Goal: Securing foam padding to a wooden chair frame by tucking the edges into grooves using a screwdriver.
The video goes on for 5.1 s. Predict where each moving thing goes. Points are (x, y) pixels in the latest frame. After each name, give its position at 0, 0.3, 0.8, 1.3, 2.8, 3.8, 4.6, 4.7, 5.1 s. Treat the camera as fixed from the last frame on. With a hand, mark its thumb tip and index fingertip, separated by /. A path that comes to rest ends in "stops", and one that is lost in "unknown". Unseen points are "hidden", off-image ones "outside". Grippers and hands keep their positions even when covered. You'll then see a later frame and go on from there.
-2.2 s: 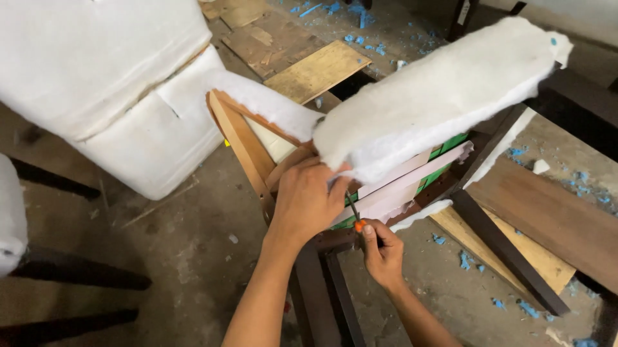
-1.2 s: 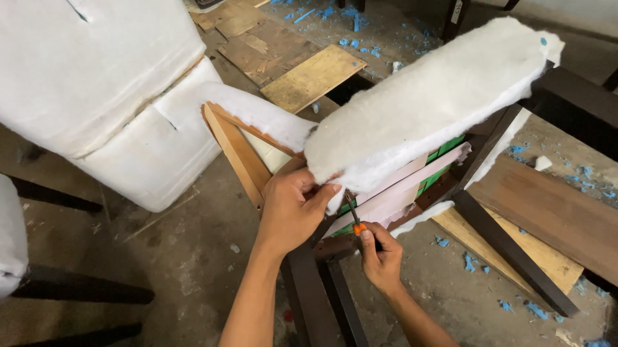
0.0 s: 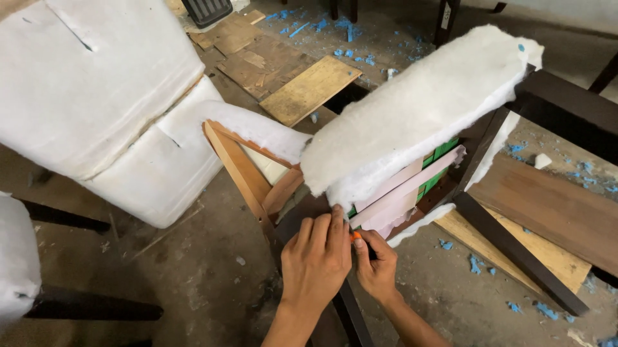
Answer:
orange-handled screwdriver: (355, 236) (356, 234) (356, 261) (362, 243) (400, 200) (400, 207) (402, 218) (398, 218) (394, 207)
white foam padding sheet: (417, 116) (416, 117) (400, 116) (393, 123) (379, 128) (381, 133) (383, 128) (383, 127) (396, 124)
left hand: (345, 223)/(338, 208) (345, 223)/(336, 206) (357, 222)/(326, 194) (320, 187)/(319, 180) (323, 188)/(322, 185) (319, 188)/(322, 185) (345, 197)/(349, 192) (337, 185)/(339, 184) (322, 203)/(322, 196)
right hand: (358, 239)/(350, 232) (357, 239)/(348, 232) (352, 230)/(347, 261) (369, 241)/(356, 260) (406, 217)/(417, 192) (404, 205)/(426, 223) (409, 233)/(409, 214) (406, 232)/(404, 213) (403, 216)/(400, 201)

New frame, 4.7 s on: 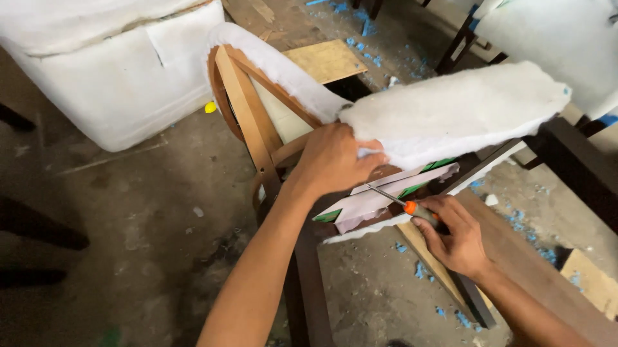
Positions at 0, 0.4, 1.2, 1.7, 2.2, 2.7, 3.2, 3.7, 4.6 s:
orange-handled screwdriver: (409, 207) (412, 196) (409, 193) (393, 209) (402, 212) (388, 224) (407, 233) (426, 208) (414, 205)
white foam padding sheet: (452, 114) (459, 116) (464, 115) (467, 115) (461, 121) (466, 117) (473, 116) (471, 121) (468, 122)
left hand: (381, 156)/(377, 157) (365, 169)/(362, 162) (381, 148)/(355, 158) (358, 171)/(375, 174) (360, 183)/(369, 176) (363, 180)/(365, 181) (360, 196)/(384, 178) (362, 195)/(390, 178) (362, 194)/(378, 184)
right hand: (413, 222)/(417, 204) (417, 206)/(419, 191) (410, 198)/(417, 188) (396, 192)/(391, 221) (401, 222)/(410, 221) (399, 217)/(384, 245) (412, 223)/(407, 257) (428, 220)/(432, 205) (421, 214)/(412, 204)

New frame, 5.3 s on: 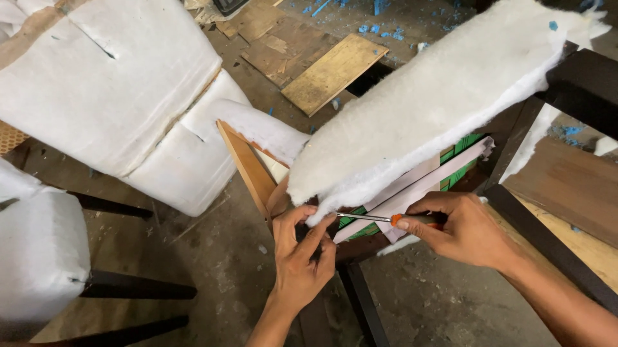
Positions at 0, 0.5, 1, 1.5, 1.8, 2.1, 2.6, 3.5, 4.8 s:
orange-handled screwdriver: (396, 221) (391, 210) (387, 231) (460, 269) (509, 228) (525, 194) (487, 193) (485, 204) (442, 197)
white foam padding sheet: (427, 108) (426, 107) (425, 109) (419, 116) (419, 116) (454, 96) (439, 93) (431, 93) (433, 100)
left hand: (323, 231)/(332, 214) (320, 230)/(335, 214) (322, 231)/(319, 207) (410, 279)/(424, 255) (411, 262)/(410, 257) (459, 175)/(432, 164) (422, 155)/(391, 142) (414, 116)/(384, 157) (408, 120)/(378, 131)
right hand: (398, 223)/(399, 225) (397, 222)/(399, 209) (395, 228)/(392, 241) (466, 263)/(462, 275) (521, 226)/(507, 240) (537, 194)/(520, 215) (498, 197)/(478, 200) (489, 205)/(491, 241) (448, 193)/(440, 223)

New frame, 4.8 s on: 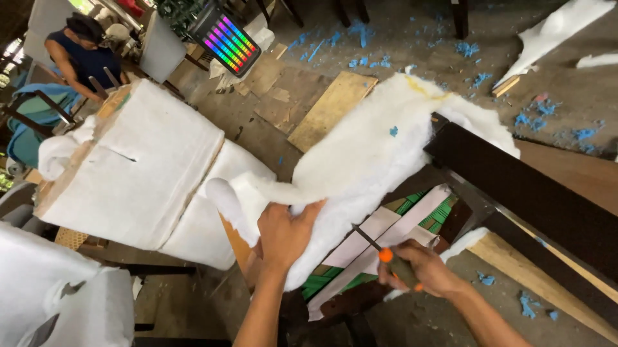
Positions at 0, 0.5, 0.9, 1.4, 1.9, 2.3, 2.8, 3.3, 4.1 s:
orange-handled screwdriver: (385, 254) (375, 236) (376, 274) (375, 279) (377, 282) (379, 276) (366, 250) (376, 256) (369, 243)
left hand: (320, 199)/(307, 205) (319, 198)/(305, 209) (317, 196)/(302, 203) (312, 193)/(296, 222) (313, 191)/(291, 225) (316, 195)/(295, 230) (313, 199)/(286, 229) (313, 197)/(294, 226) (309, 199)/(298, 221)
right hand: (392, 250)/(385, 283) (367, 246)/(368, 230) (385, 273)/(374, 273) (385, 278)/(369, 295) (385, 281)/(386, 314) (382, 281)/(374, 278) (365, 262)/(361, 242) (378, 260)/(369, 259) (365, 257)/(366, 241)

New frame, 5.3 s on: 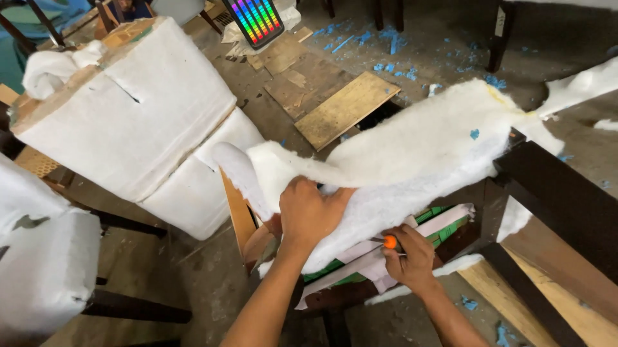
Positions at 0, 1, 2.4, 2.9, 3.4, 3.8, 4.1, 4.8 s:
orange-handled screwdriver: (390, 242) (425, 269) (393, 275) (407, 253) (391, 268) (398, 252) (392, 276) (384, 284)
white foam padding sheet: (413, 159) (394, 173) (382, 177) (385, 175) (379, 170) (385, 167) (388, 163) (401, 165)
left hand: (357, 185)/(323, 204) (354, 238)/(359, 246) (360, 229)/(345, 227) (360, 229)/(340, 234) (354, 229)/(340, 203) (373, 262)/(339, 207) (344, 228)/(334, 206) (326, 198)/(299, 213)
right hand: (385, 254)/(386, 232) (417, 280)/(418, 272) (398, 282)/(374, 269) (396, 253)/(407, 247) (394, 275)/(380, 258) (388, 257)/(396, 243) (390, 293)/(383, 262) (382, 300)/(382, 278)

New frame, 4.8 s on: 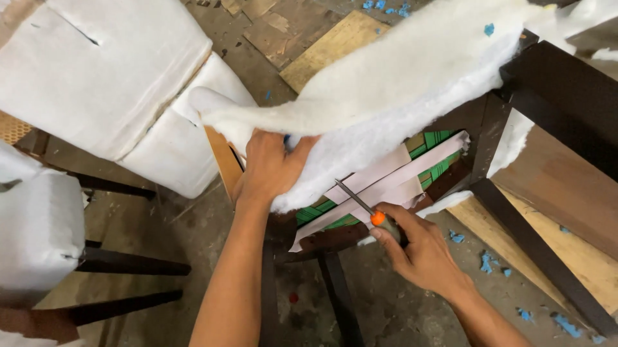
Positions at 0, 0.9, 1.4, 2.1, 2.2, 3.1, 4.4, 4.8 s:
orange-handled screwdriver: (378, 218) (361, 222) (363, 219) (363, 192) (364, 194) (361, 207) (364, 213) (364, 229)
white foam padding sheet: (396, 92) (398, 97) (395, 100) (393, 100) (391, 104) (402, 97) (365, 107) (362, 105)
left hand: (316, 133)/(287, 152) (289, 138)/(271, 156) (279, 151)/(265, 161) (279, 145)/(281, 167) (281, 148)/(282, 167) (287, 146)/(285, 174) (312, 196)/(310, 193) (307, 201)/(310, 202)
right hand: (376, 232)/(376, 212) (360, 229)/(359, 209) (372, 220)/(354, 206) (361, 198)/(355, 183) (360, 198)/(358, 182) (370, 202)/(359, 201) (372, 206)/(366, 231) (371, 213)/(360, 251)

